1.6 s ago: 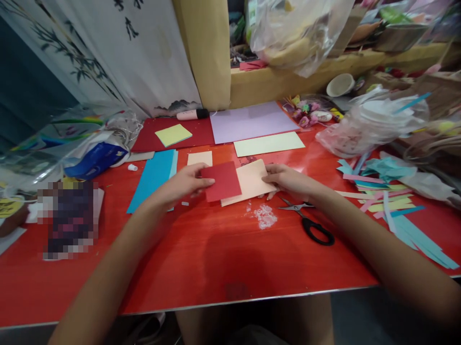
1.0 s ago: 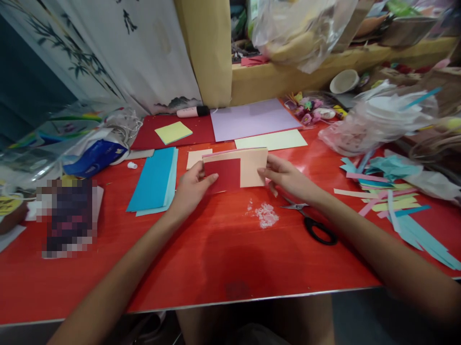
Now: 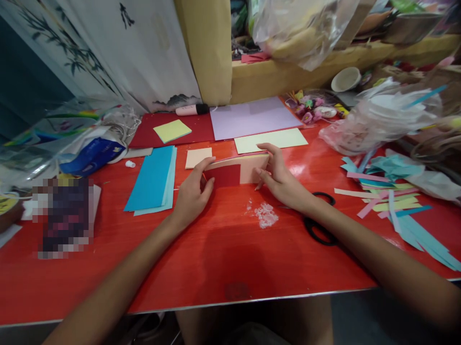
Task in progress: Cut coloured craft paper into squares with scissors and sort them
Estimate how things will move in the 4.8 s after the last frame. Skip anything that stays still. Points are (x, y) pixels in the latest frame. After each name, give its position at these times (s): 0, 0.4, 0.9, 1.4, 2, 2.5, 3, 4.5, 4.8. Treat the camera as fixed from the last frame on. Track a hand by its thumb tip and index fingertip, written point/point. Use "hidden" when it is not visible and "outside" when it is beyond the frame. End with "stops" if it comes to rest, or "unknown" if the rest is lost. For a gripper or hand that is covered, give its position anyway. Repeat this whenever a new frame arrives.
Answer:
red paper square: (223, 176) (224, 177) (225, 177) (226, 177) (226, 176) (226, 178) (227, 180) (232, 178) (231, 178)
left hand: (212, 180)/(214, 159) (212, 179)/(208, 156) (217, 180)/(209, 180) (217, 180)/(214, 179) (217, 180)/(218, 174) (220, 181)/(213, 185) (218, 181)/(217, 182) (233, 189)/(231, 179) (233, 189)/(230, 179)
right hand: (258, 170)/(257, 147) (256, 174)/(253, 156) (256, 174)/(255, 161) (257, 175)/(261, 170) (257, 173)/(259, 169) (256, 172)/(253, 169) (256, 174)/(249, 167) (243, 186)/(243, 197) (243, 187)/(244, 196)

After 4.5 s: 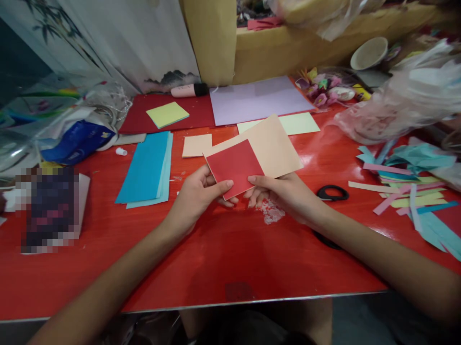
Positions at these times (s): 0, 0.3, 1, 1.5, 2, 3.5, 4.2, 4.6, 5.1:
red paper square: (235, 169) (234, 169) (231, 166) (227, 167) (228, 176) (209, 166) (198, 162) (197, 161) (191, 155)
peach-topped stack of craft paper: (255, 155) (254, 155) (252, 154) (248, 156) (248, 165) (223, 155) (210, 150) (209, 149) (207, 136)
black-handled scissors: (319, 213) (319, 213) (319, 213) (319, 213) (319, 213) (308, 209) (230, 199) (244, 195) (260, 196)
left hand: (236, 181)/(233, 170) (236, 181)/(232, 170) (232, 178)/(227, 169) (225, 177)/(222, 164) (234, 185)/(238, 185) (221, 172)/(220, 169) (210, 165)/(210, 168) (210, 165)/(210, 164) (209, 162)/(208, 162)
right hand: (248, 178)/(248, 190) (247, 178)/(248, 189) (253, 172)/(252, 179) (255, 174)/(249, 164) (251, 182)/(247, 176) (316, 215)/(313, 207) (238, 213)/(224, 199) (240, 217)/(233, 196) (243, 208)/(236, 193)

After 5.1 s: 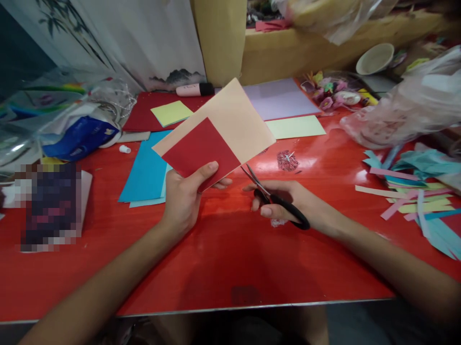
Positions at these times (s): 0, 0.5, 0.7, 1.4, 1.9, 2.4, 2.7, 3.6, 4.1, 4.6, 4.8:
red paper square: (201, 154) (215, 163) (216, 163) (217, 164) (217, 165) (218, 166) (221, 170) (224, 175) (224, 176) (226, 178) (227, 179)
peach-topped stack of craft paper: (218, 135) (234, 146) (234, 146) (234, 147) (236, 149) (236, 150) (238, 155) (240, 161) (241, 163) (242, 166) (243, 167)
left hand: (219, 162)/(218, 162) (230, 172)/(232, 181) (231, 172)/(233, 184) (232, 172)/(232, 180) (232, 172)/(232, 180) (233, 176)/(236, 185) (234, 176)/(237, 190) (238, 180)/(241, 192) (239, 181)/(242, 192) (240, 184)/(243, 194) (241, 185)/(243, 194)
right hand: (253, 210)/(244, 194) (253, 214)/(245, 201) (252, 211)/(244, 201) (248, 211)/(252, 206) (247, 211)/(251, 208) (247, 211)/(250, 209) (248, 210)/(251, 210) (249, 208)/(250, 209) (250, 210)/(253, 212) (251, 208)/(256, 215) (253, 211)/(257, 215)

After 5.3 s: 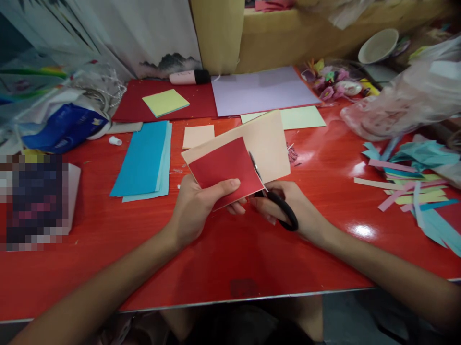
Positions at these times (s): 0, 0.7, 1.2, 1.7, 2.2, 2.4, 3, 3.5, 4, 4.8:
red paper square: (227, 172) (229, 176) (218, 168) (217, 167) (228, 176) (231, 177) (232, 181) (234, 184) (235, 186) (237, 188)
peach-topped stack of craft paper: (244, 158) (246, 161) (234, 154) (231, 155) (246, 162) (245, 164) (245, 165) (245, 168) (247, 169) (249, 172)
black-handled scissors: (268, 193) (269, 192) (279, 193) (285, 191) (282, 192) (278, 191) (276, 193) stops
left hand: (243, 178)/(242, 187) (246, 182)/(246, 191) (232, 172)/(232, 183) (232, 171)/(231, 180) (242, 183)/(240, 191) (245, 183)/(244, 196) (247, 186)/(247, 202) (248, 188)/(247, 202) (250, 191)/(249, 205) (251, 193)/(251, 206)
right hand: (253, 204)/(258, 211) (255, 204)/(263, 212) (258, 202)/(268, 216) (272, 195)/(282, 216) (269, 196)/(284, 216) (263, 193)/(277, 217) (254, 205)/(268, 211) (252, 203)/(266, 212) (249, 204)/(266, 213) (247, 201)/(263, 210)

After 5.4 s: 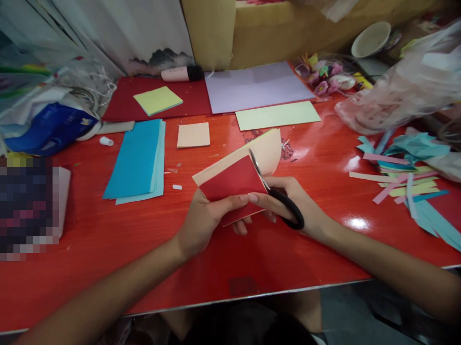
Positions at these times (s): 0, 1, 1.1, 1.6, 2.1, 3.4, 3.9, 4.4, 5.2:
red paper square: (234, 189) (241, 194) (241, 194) (242, 195) (242, 195) (235, 205) (246, 175) (218, 165) (209, 157)
peach-topped stack of craft paper: (244, 172) (249, 178) (249, 179) (249, 181) (248, 182) (236, 201) (249, 172) (222, 162) (213, 154)
black-handled scissors: (272, 193) (277, 193) (275, 194) (274, 192) (273, 191) (274, 176) (303, 157) (282, 165) (269, 190)
left hand: (252, 194)/(251, 204) (255, 202)/(252, 213) (256, 202)/(252, 213) (256, 202)/(252, 215) (255, 202)/(252, 213) (245, 215)/(242, 214) (237, 177)/(246, 168) (232, 170)/(229, 164) (221, 160)/(220, 158)
right hand: (244, 200)/(261, 208) (247, 200)/(251, 205) (246, 199)/(252, 205) (246, 193)/(254, 205) (246, 193)/(255, 206) (250, 189)/(255, 175) (268, 164)/(276, 152) (259, 172)/(257, 162) (249, 205)/(243, 195)

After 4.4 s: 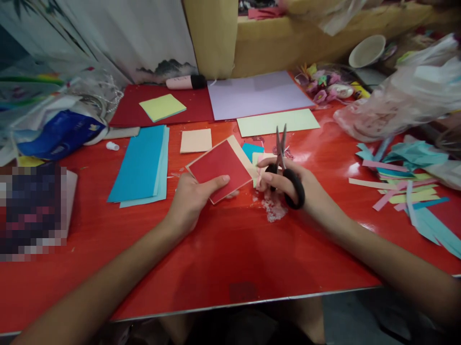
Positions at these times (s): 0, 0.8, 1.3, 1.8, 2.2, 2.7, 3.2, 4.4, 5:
red paper square: (220, 172) (212, 164) (213, 164) (214, 163) (215, 164) (214, 163) (214, 163) (216, 168) (219, 169)
peach-topped stack of craft paper: (223, 169) (215, 161) (216, 161) (217, 160) (217, 160) (217, 159) (217, 159) (219, 164) (221, 165)
black-handled scissors: (282, 172) (269, 196) (270, 198) (272, 199) (273, 198) (272, 199) stops
left hand: (233, 176)/(230, 170) (222, 167)/(222, 165) (223, 169)/(224, 169) (224, 168)/(224, 166) (224, 168)/(224, 165) (225, 172)/(224, 169) (225, 168)/(225, 167) (225, 173)/(225, 169) (226, 175)/(227, 172)
right hand: (259, 178)/(258, 169) (250, 210)/(244, 200) (254, 207)/(236, 196) (257, 209)/(238, 196) (257, 207)/(239, 192) (254, 208)/(240, 193) (255, 208)/(240, 194) (246, 211)/(251, 209) (245, 211)/(250, 209)

